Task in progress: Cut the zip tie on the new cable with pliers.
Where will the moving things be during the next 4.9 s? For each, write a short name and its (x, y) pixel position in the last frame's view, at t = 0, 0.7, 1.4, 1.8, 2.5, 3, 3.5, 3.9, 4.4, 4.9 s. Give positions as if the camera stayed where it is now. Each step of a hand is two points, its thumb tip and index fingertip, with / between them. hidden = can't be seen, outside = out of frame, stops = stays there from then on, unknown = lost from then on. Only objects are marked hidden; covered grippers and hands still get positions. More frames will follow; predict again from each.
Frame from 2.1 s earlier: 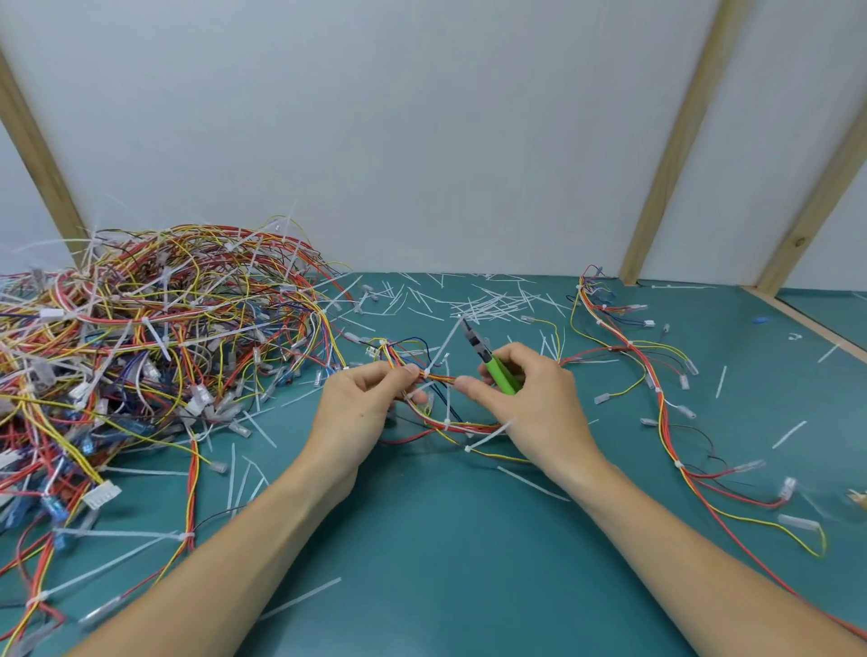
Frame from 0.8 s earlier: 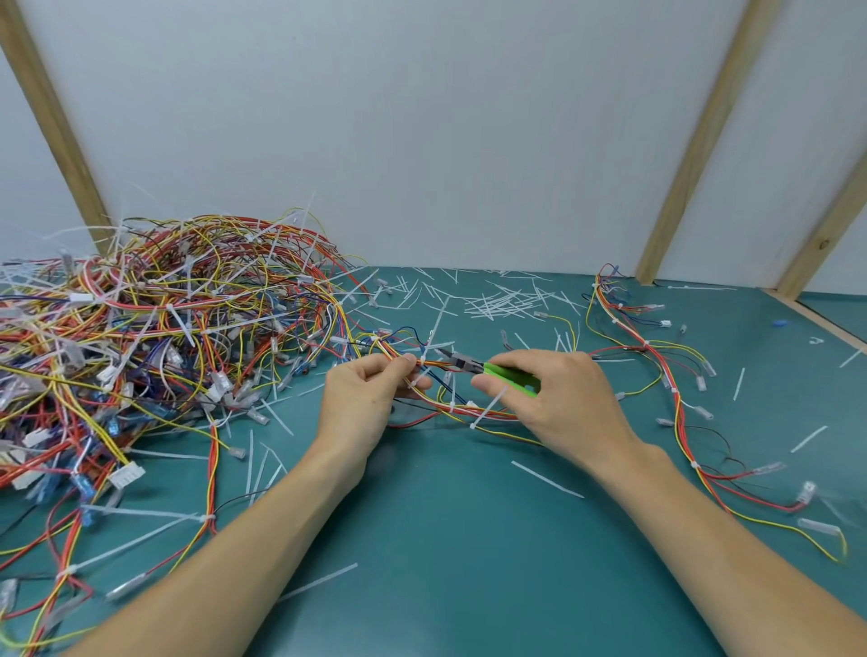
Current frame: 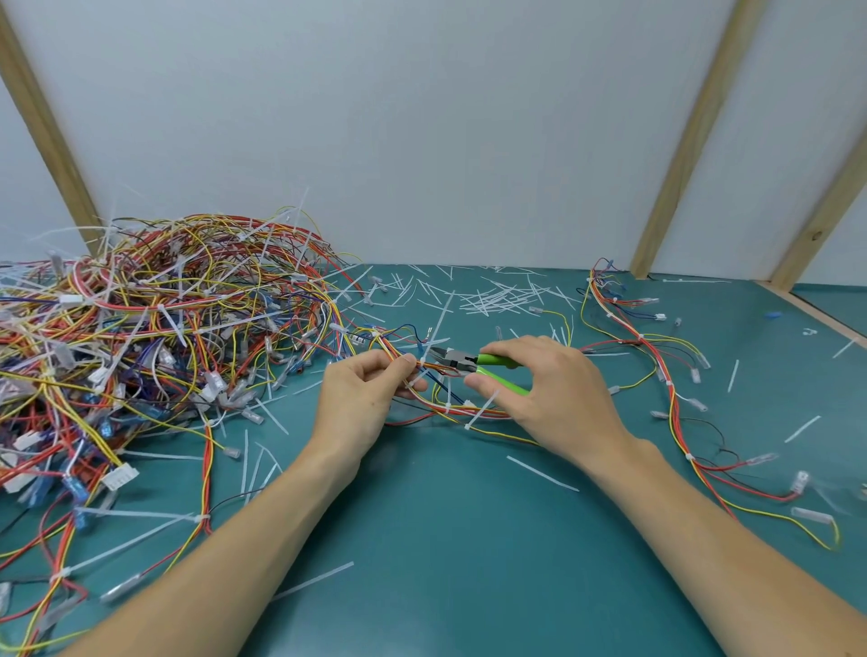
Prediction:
green-handled cutting pliers: (480, 364) (480, 366) (476, 367) (476, 372) (474, 373) (475, 374) (494, 319) (493, 350) (532, 321) (500, 330)
left hand: (412, 355)/(411, 381) (411, 354)/(411, 381) (415, 354)/(413, 383) (414, 356)/(410, 386) (414, 358)/(409, 387) (414, 359)/(410, 386) (408, 351)/(416, 375) (400, 342)/(417, 357) (412, 355)/(419, 374) (410, 346)/(425, 356)
right hand: (471, 371)/(480, 358) (469, 371)/(481, 361) (467, 373)/(477, 364) (466, 380)/(477, 370) (464, 378)/(480, 376) (464, 380)/(488, 380) (498, 326)/(501, 347) (474, 384)/(482, 363) (502, 341)/(516, 330) (478, 356)/(485, 340)

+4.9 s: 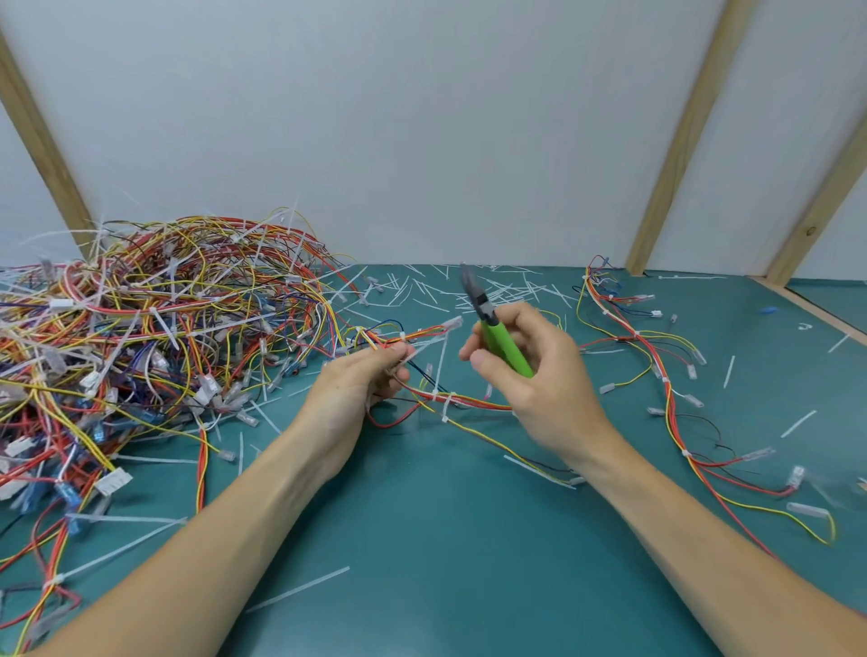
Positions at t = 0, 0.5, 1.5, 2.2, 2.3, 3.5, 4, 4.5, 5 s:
green-handled cutting pliers: (494, 329) (484, 339) (472, 374) (470, 381) (469, 381) (469, 384) (469, 384) (476, 371) (495, 357)
red and yellow wire harness with zip ties: (413, 383) (414, 383) (414, 364) (417, 367) (418, 367) (419, 372) (418, 372) (420, 371) (428, 370)
left hand: (405, 346)/(420, 355) (409, 336)/(430, 369) (396, 345)/(398, 357) (403, 354)/(406, 364) (404, 354)/(406, 365) (404, 356)/(405, 369) (405, 357)/(405, 370) (402, 353)/(404, 365) (405, 345)/(410, 358)
right hand: (473, 355)/(479, 339) (465, 371)/(471, 348) (458, 381)/(478, 382) (452, 387)/(474, 392) (452, 389)/(476, 394) (456, 389)/(481, 398) (457, 388)/(482, 399) (460, 371)/(483, 386) (470, 392)/(487, 371)

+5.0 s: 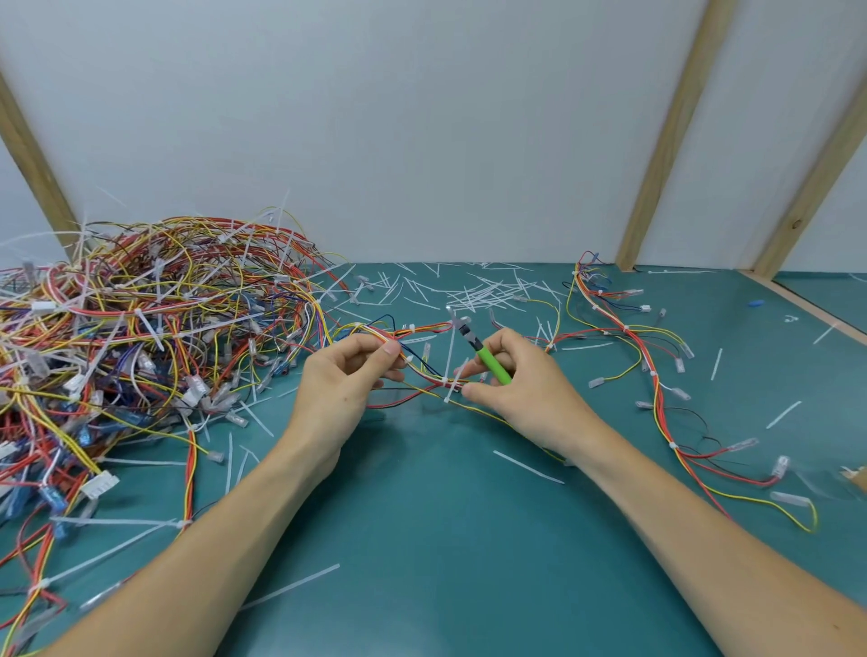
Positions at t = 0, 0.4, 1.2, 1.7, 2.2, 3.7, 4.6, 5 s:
green-handled cutting pliers: (484, 354) (489, 351) (481, 341) (474, 367) (467, 374) (469, 381) (469, 381) (487, 345)
left hand: (393, 343)/(399, 356) (385, 335)/(395, 354) (428, 356)/(430, 355) (394, 349)/(379, 353) (400, 356)/(386, 360) (402, 353)/(390, 358) (404, 353)/(390, 359) (402, 345)/(390, 354)
right hand: (459, 389)/(476, 367) (465, 378)/(481, 361) (452, 372)/(468, 360) (450, 382)/(479, 374) (447, 388)/(473, 373) (453, 387)/(481, 389) (450, 386)/(483, 392) (465, 350)/(483, 366)

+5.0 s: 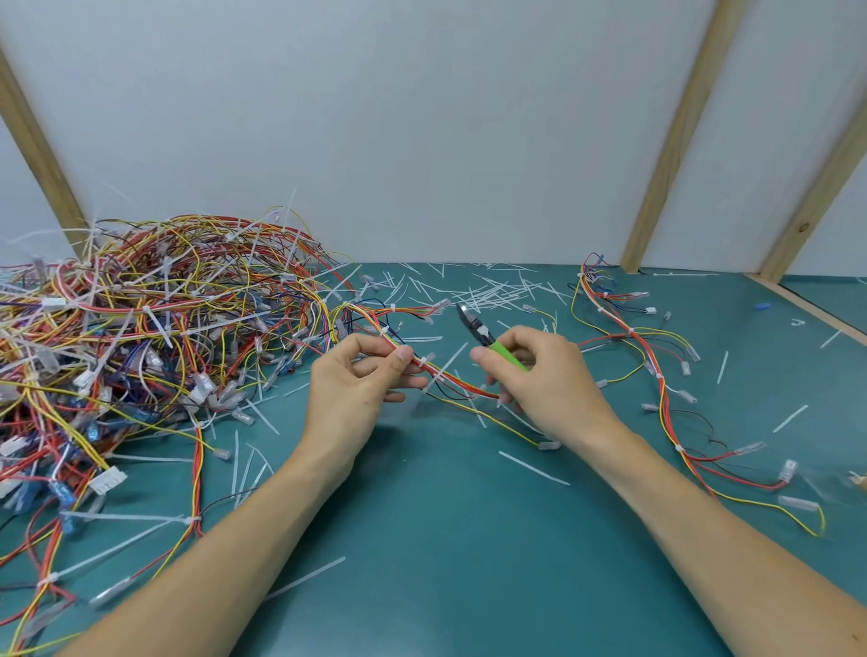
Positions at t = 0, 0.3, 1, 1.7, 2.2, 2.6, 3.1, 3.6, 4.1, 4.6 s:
green-handled cutting pliers: (493, 345) (482, 360) (519, 329) (498, 338) (470, 366) (470, 375) stops
red and yellow wire harness with zip ties: (421, 363) (426, 362) (449, 325) (425, 350) (409, 349) (406, 347) (405, 348) (413, 355) (420, 358) (421, 356)
left hand: (409, 345)/(396, 353) (409, 342)/(401, 344) (440, 380)/(443, 386) (426, 353)/(426, 366) (392, 341)/(405, 363) (390, 341)/(397, 367) (393, 341)/(400, 368) (406, 347)/(414, 376) (420, 353)/(421, 381) (424, 355)/(422, 380)
right hand: (471, 350)/(489, 367) (453, 395)/(472, 380) (482, 353)/(499, 347) (501, 337)/(490, 353) (475, 347)/(469, 390) (474, 354)/(476, 403) (469, 358)/(468, 404) (465, 360)/(473, 406) (469, 360)/(490, 397) (469, 360)/(509, 398)

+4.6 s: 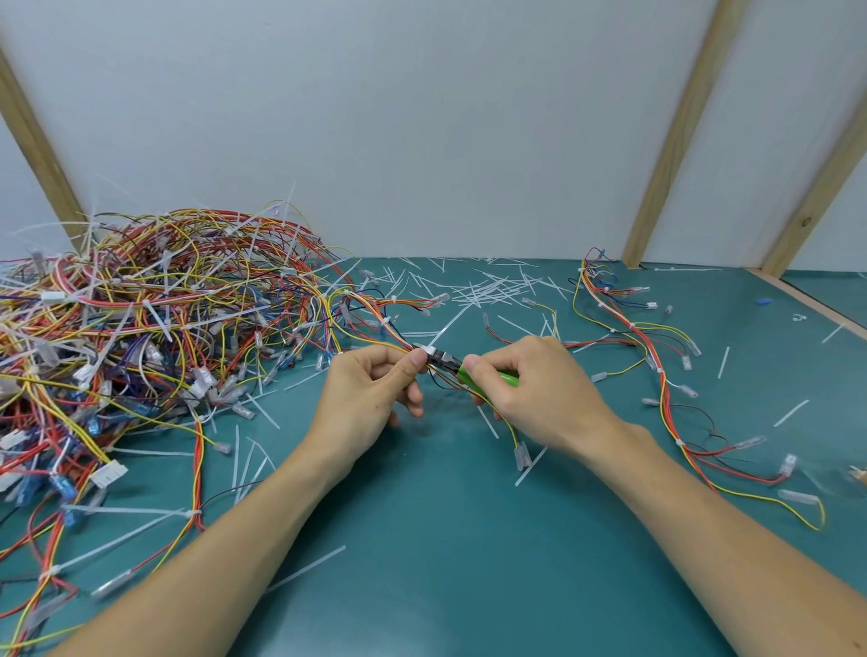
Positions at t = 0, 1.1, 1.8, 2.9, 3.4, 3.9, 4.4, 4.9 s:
green-handled cutting pliers: (467, 373) (503, 337) (517, 313) (502, 316) (469, 356) stops
red and yellow wire harness with zip ties: (421, 351) (424, 350) (414, 302) (408, 343) stops
left hand: (424, 349)/(422, 374) (397, 359)/(405, 371) (349, 337)/(311, 341) (391, 325)/(397, 337) stops
right hand: (469, 354)/(510, 392) (514, 377)/(500, 348) (484, 348)/(501, 329) (495, 312)/(486, 332) (460, 359)/(466, 359) stops

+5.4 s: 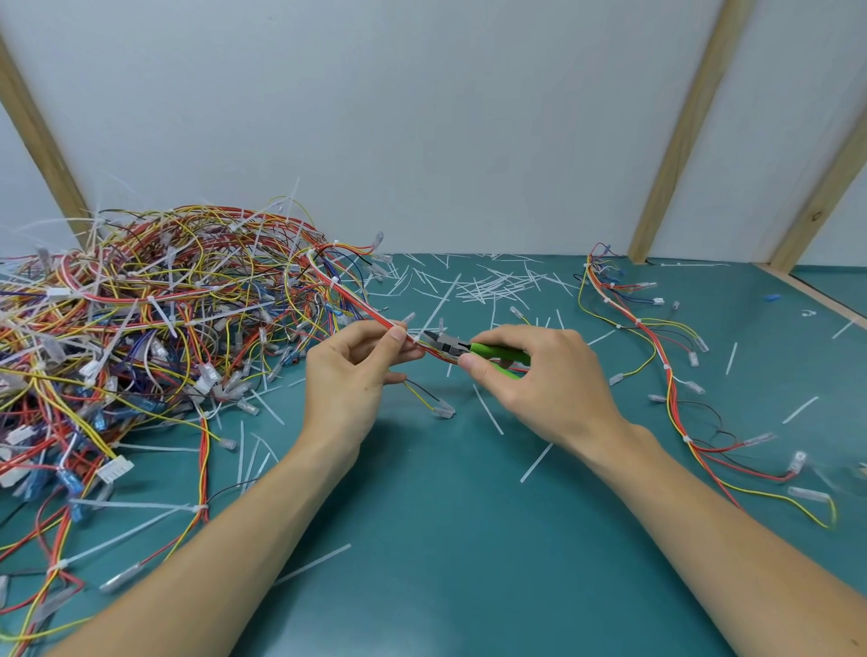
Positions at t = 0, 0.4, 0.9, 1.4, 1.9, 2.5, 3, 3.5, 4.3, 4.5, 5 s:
green-handled cutting pliers: (474, 351) (471, 355) (471, 361) (470, 360) (482, 345) (515, 330) (510, 327) (496, 334) (492, 345) (486, 355) (484, 351)
left hand: (399, 325)/(405, 331) (403, 328)/(409, 333) (407, 331)/(414, 336) (407, 330)/(413, 337) (405, 329)/(411, 336) (367, 317)/(373, 317) (352, 303)/(388, 338) (438, 357)/(440, 359) (395, 334)/(407, 349) (395, 336)/(408, 351) (399, 341)/(417, 356)
right hand: (467, 353)/(470, 349) (462, 354)/(468, 357) (467, 353)/(466, 363) (464, 354)/(470, 369) (476, 336)/(478, 357) (493, 372)/(500, 350) (477, 369)/(496, 350) (456, 370)/(476, 354) (468, 354)/(493, 342) (467, 356)/(490, 356) (467, 356)/(487, 352)

